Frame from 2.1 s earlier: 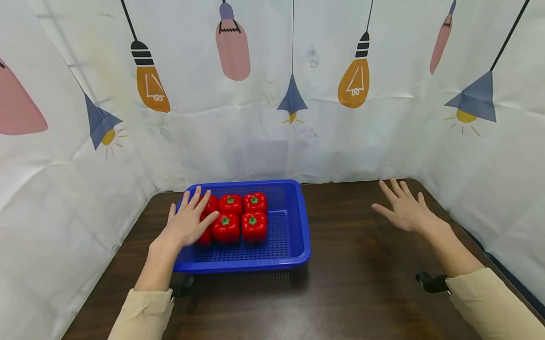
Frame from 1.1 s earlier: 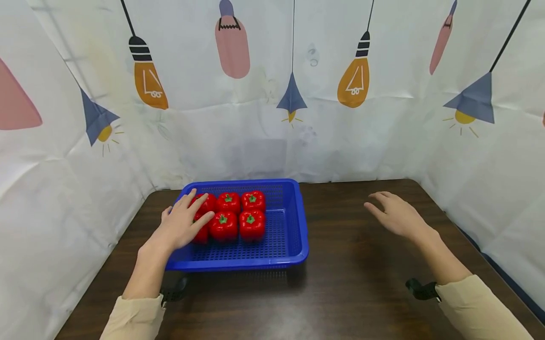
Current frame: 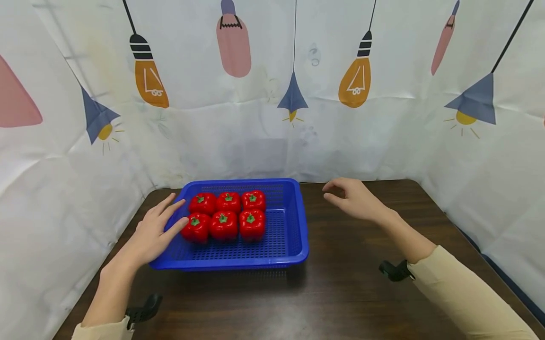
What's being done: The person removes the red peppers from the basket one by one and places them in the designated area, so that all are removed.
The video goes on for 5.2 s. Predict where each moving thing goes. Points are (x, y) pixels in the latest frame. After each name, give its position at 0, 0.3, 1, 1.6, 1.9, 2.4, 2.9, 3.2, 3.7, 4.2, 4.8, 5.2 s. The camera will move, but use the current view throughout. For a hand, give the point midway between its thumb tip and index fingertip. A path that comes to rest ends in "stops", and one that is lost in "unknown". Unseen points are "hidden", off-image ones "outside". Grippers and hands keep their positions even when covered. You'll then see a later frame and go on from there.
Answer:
red bell pepper: (252, 225) (252, 225) (252, 225) (252, 225) (252, 224) (251, 225) (250, 227) (251, 228) (256, 227) (268, 219) (284, 204) (296, 193)
left hand: (174, 212) (168, 217) (164, 229) (160, 233) (160, 236) stops
right hand: (316, 196) (298, 194) (253, 213) (244, 223) (241, 223) (236, 226) (238, 231) (238, 232) (243, 230) (255, 223) (272, 207) (286, 195)

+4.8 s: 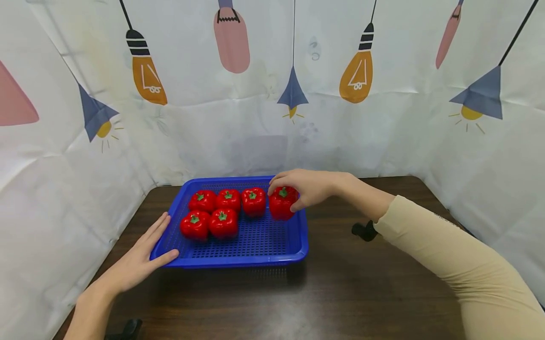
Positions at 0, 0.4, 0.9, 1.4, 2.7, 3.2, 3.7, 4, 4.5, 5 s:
red bell pepper: (284, 202) (296, 191) (312, 187) (322, 191) (320, 200) stops
right hand: (271, 205) (285, 193) (302, 187) (312, 191) (312, 200) (309, 189) (283, 185) (263, 190) (245, 203) (241, 206)

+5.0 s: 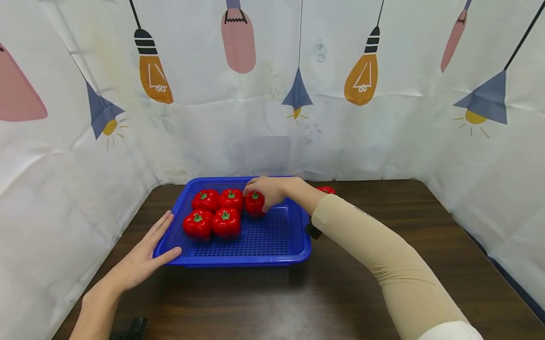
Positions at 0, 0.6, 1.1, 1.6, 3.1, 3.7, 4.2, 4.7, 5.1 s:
red bell pepper: (255, 203) (257, 204) (258, 206) (261, 207) (301, 180) (328, 176) (351, 180) (356, 189) (353, 196)
right hand: (244, 205) (245, 205) (246, 207) (248, 207) (291, 180) (320, 176) (344, 179) (348, 190) (346, 195)

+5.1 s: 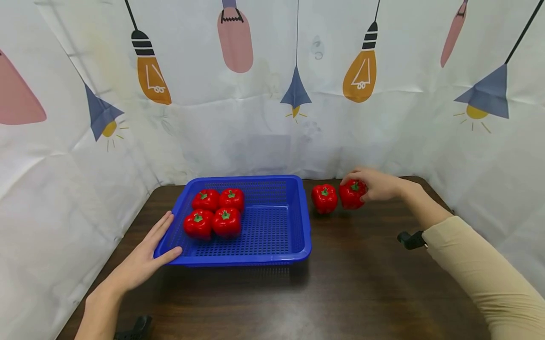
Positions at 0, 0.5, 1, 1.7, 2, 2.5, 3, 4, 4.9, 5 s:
right hand: (346, 193) (341, 195) (339, 197) (335, 184) (323, 178) (283, 182) (243, 197) (214, 228) stops

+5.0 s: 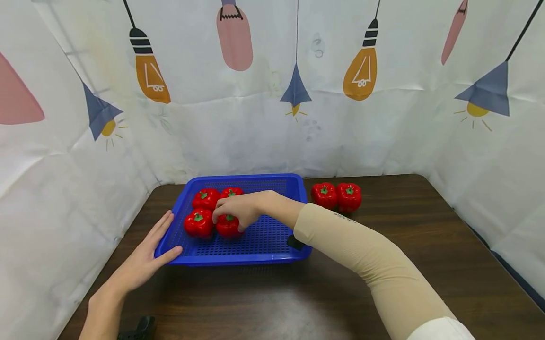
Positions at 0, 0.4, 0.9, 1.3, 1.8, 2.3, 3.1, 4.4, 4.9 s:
red bell pepper: (228, 225) (233, 225) (243, 223) (255, 219) (274, 205) (300, 190) (354, 179) (377, 195) (374, 199)
right hand: (217, 229) (221, 228) (233, 225) (244, 222) (266, 208) (295, 190) (347, 182) (371, 194) (370, 198)

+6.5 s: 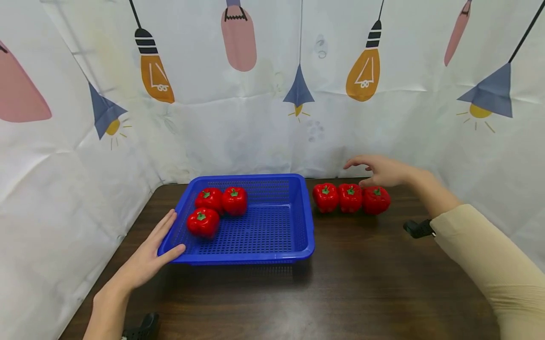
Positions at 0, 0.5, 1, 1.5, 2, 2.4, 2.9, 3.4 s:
right hand: (346, 177) (307, 170) (264, 185) (234, 197) (224, 200) (219, 203) (222, 207) (227, 211)

